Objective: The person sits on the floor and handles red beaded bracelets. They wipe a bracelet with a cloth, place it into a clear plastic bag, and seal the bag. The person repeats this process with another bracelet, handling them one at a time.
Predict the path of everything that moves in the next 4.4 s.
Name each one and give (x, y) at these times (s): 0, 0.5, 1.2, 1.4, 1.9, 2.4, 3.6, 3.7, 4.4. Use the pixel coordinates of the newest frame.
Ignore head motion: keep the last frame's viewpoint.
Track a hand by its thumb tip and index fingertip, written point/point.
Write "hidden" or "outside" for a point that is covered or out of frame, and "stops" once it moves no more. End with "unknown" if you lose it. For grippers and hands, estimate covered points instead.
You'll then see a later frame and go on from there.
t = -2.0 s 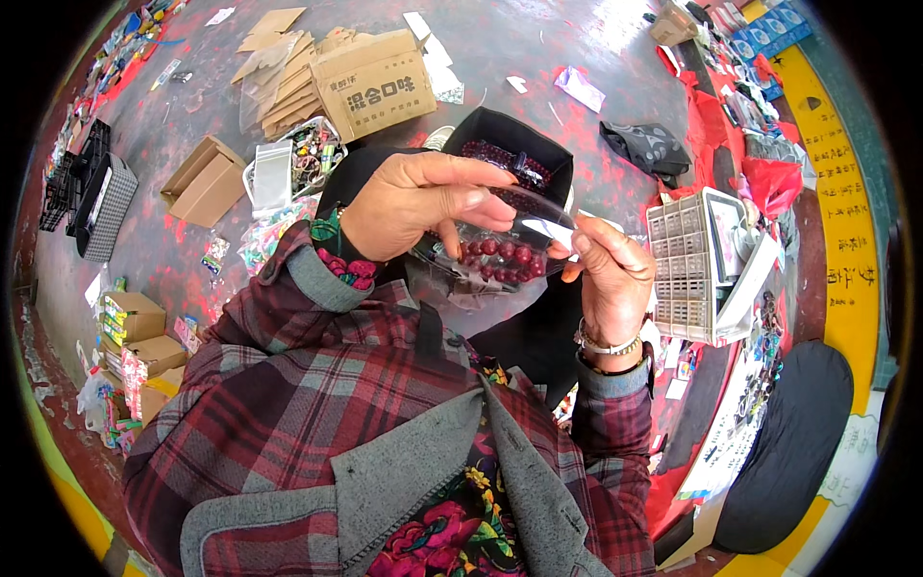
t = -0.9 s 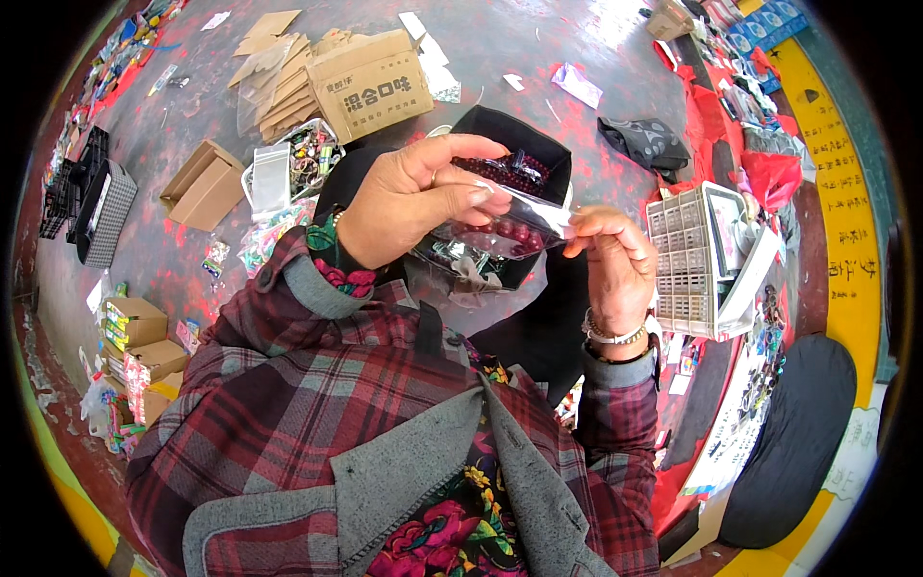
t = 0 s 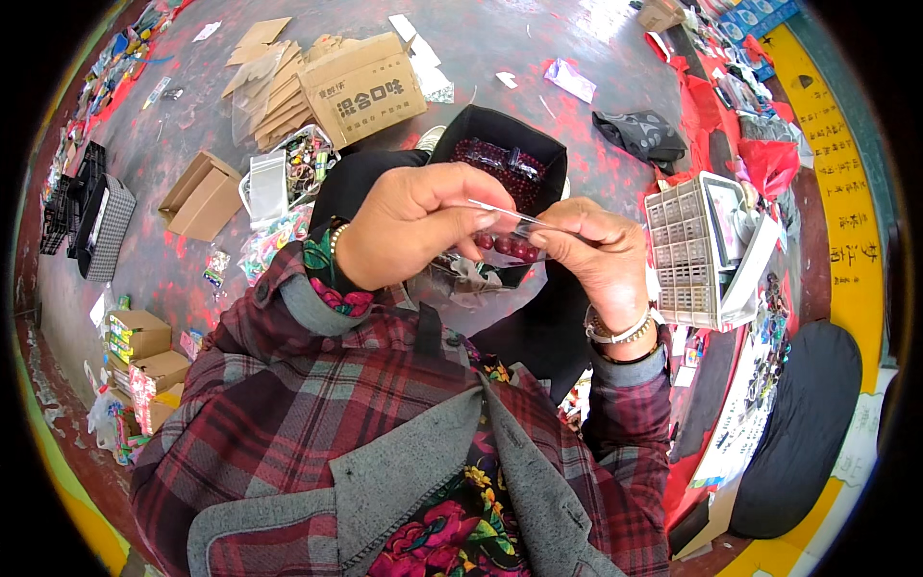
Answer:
clear plastic bag with red bead bracelet: (508, 235) (503, 236) (511, 237) (511, 225) (515, 257) (536, 256) (493, 159) (492, 159) (519, 235)
left hand: (489, 212)/(507, 203) (475, 193)/(489, 180) (470, 203)/(485, 171) (513, 236)/(523, 199) (478, 241)/(476, 230) (448, 175)/(495, 179) (472, 167)/(499, 157) (476, 172)/(502, 163) (467, 235)/(477, 237)
right hand: (540, 241)/(542, 235) (561, 243)/(555, 230) (565, 220)/(563, 216) (540, 231)/(545, 225) (556, 255)/(560, 249) (630, 206)/(600, 216) (532, 220)/(533, 215) (537, 217)/(538, 214) (559, 231)/(563, 231)

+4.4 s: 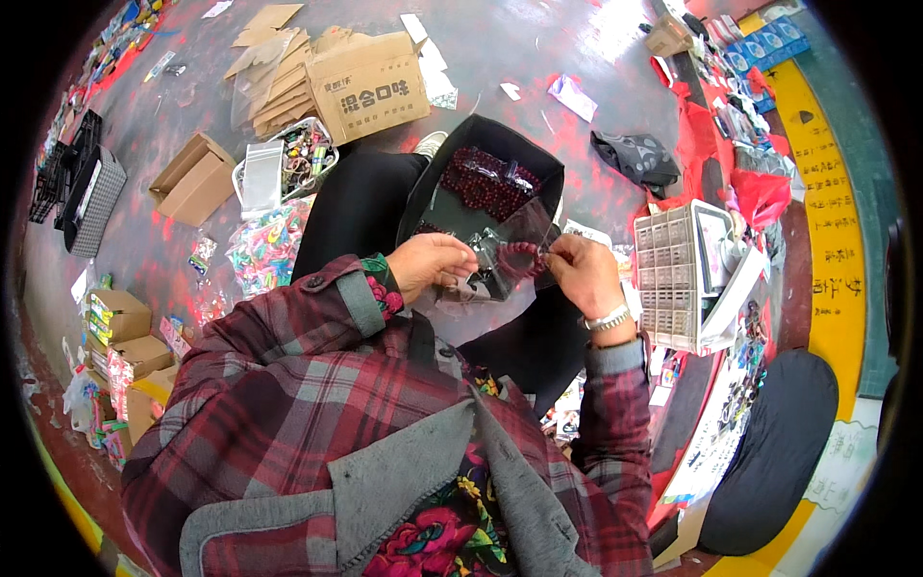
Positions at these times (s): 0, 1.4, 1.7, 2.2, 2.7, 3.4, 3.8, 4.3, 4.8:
clear plastic bag with red bead bracelet: (519, 252) (514, 258) (512, 268) (513, 279) (502, 263) (498, 258) (507, 258) (510, 260) (503, 262)
left hand: (468, 248)/(477, 251) (492, 222)/(537, 241) (497, 245)/(539, 273) (493, 236)/(530, 257) (488, 230)/(514, 239) (480, 245)/(506, 237) (473, 247)/(493, 268) (475, 260)/(492, 259) (480, 255)/(499, 269)
right hand: (558, 253)/(562, 252) (553, 233)/(543, 230) (543, 231)/(535, 222) (546, 243)/(532, 229) (537, 265)/(534, 268) (555, 235)/(539, 233) (561, 228)/(549, 225) (551, 237)/(546, 230) (543, 238)/(538, 234)

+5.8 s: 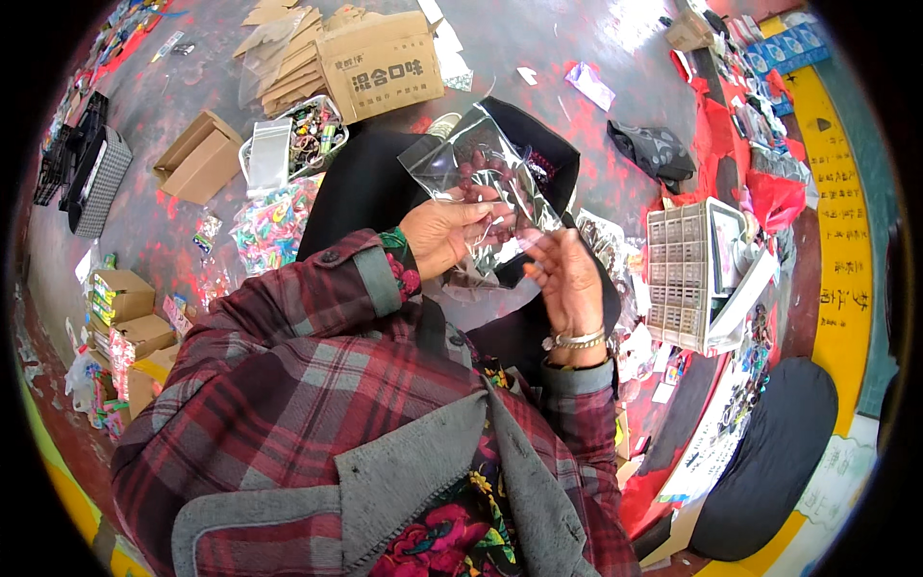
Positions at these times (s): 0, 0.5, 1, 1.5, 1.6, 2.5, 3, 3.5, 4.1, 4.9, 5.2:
clear plastic bag with red bead bracelet: (483, 195) (526, 192) (543, 240) (550, 242) (547, 242) (578, 214) (525, 222) (517, 226) (523, 242) (506, 228) (509, 232)
left hand: (484, 207)/(492, 197) (475, 202)/(502, 186) (492, 226)/(511, 228) (489, 240)/(513, 232) (486, 241)/(510, 231) (488, 212)/(516, 207) (506, 209)/(530, 215) (511, 215)/(540, 218) (504, 206)/(538, 220) (490, 194)/(508, 208) (502, 213)/(522, 214)
right hand: (569, 231)/(547, 223) (598, 222)/(593, 213) (618, 213)/(599, 220) (620, 216)/(607, 218) (622, 216)/(606, 218) (605, 238)/(592, 220) (565, 242)/(555, 230) (556, 241)/(552, 240) (556, 240)/(547, 236) (518, 255)/(506, 247) (519, 256)/(509, 249)

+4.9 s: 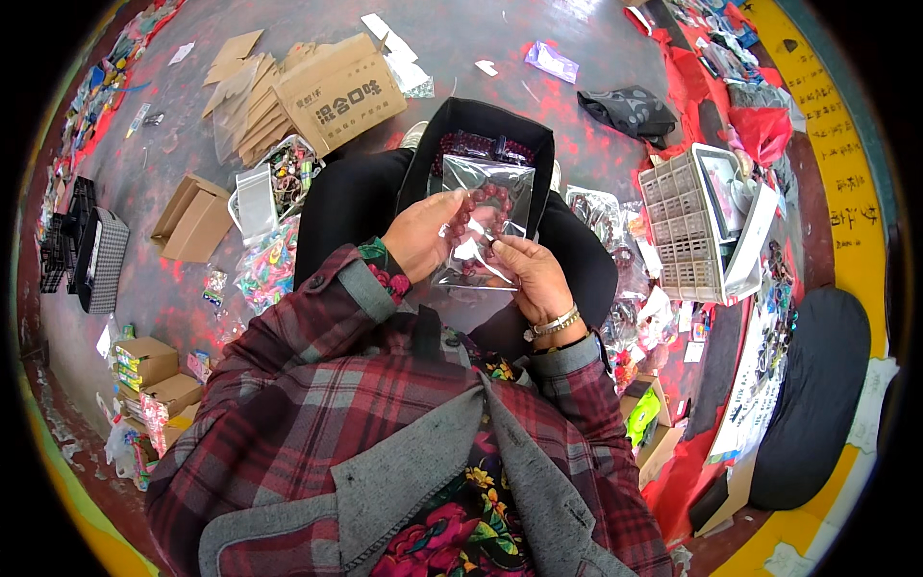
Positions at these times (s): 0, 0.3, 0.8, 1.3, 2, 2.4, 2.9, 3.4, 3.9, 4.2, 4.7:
clear plastic bag with red bead bracelet: (482, 221) (486, 224) (488, 224) (526, 238) (523, 246) (526, 246) (518, 238) (483, 237) (486, 242) (496, 236) (490, 244)
left hand: (457, 192)/(480, 201) (472, 207)/(495, 204) (469, 208)/(491, 211) (494, 250)/(508, 258) (491, 279)/(509, 262) (493, 255)/(507, 256) (468, 232)/(461, 244) (437, 199)/(436, 211) (448, 207)/(442, 219) (440, 198)/(449, 203) (450, 226)/(455, 232)
right hand: (500, 245)/(489, 239) (502, 246)/(491, 240) (538, 222)/(523, 216) (576, 211)/(553, 201) (573, 214)/(555, 205) (579, 219)/(560, 208) (594, 226)/(561, 207) (543, 240)/(517, 226) (536, 255)/(516, 227) (537, 247)/(530, 225) (528, 249)/(521, 229)

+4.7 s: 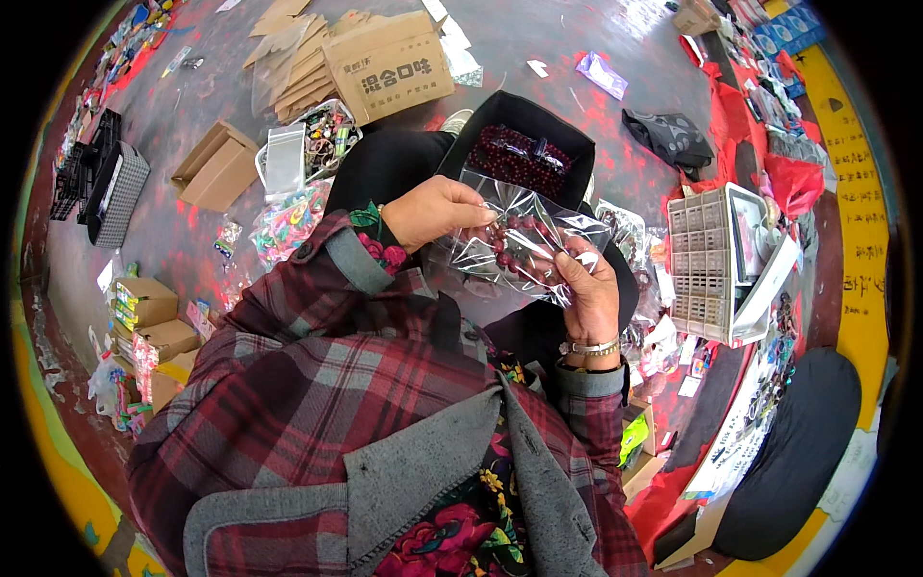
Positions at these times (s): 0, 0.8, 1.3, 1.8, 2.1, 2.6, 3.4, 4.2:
clear plastic bag with red bead bracelet: (525, 242) (525, 254) (533, 253) (535, 256) (534, 259) (528, 232) (534, 225) (569, 198)
left hand: (489, 217)/(492, 224) (500, 224)/(508, 224) (499, 229)/(510, 227) (494, 232)/(506, 229) (491, 231)/(503, 228) (483, 210)/(497, 208) (483, 201)/(500, 199) (514, 211)/(528, 196)
right hand: (562, 255)/(557, 234) (567, 257)/(557, 238) (593, 244)/(574, 240) (610, 237)/(588, 241) (610, 231)/(590, 235) (587, 254)/(573, 267) (593, 256)/(586, 266) (578, 240)/(574, 221)

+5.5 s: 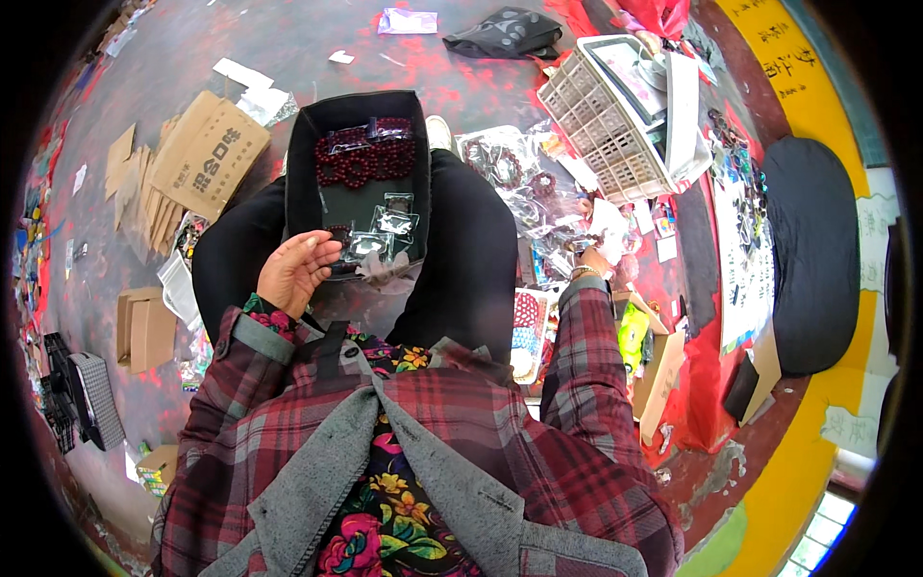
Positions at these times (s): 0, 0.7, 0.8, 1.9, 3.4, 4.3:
clear plastic bag with red bead bracelet: (574, 239) (557, 231) (566, 233) hidden hidden hidden
red bead bracelet: (355, 173) (355, 173) (355, 173) (355, 173) (358, 179) (302, 244)
left hand: (306, 240)/(321, 235) (308, 245)/(322, 240) (312, 244)/(328, 241) (236, 297)/(213, 265) (207, 281)/(198, 254) (278, 241)/(286, 245)
right hand: (575, 253)/(584, 251) (564, 254)/(570, 257) (566, 249)/(570, 257) (372, 317)/(383, 309) (368, 206)/(369, 201) (316, 208)/(308, 224)

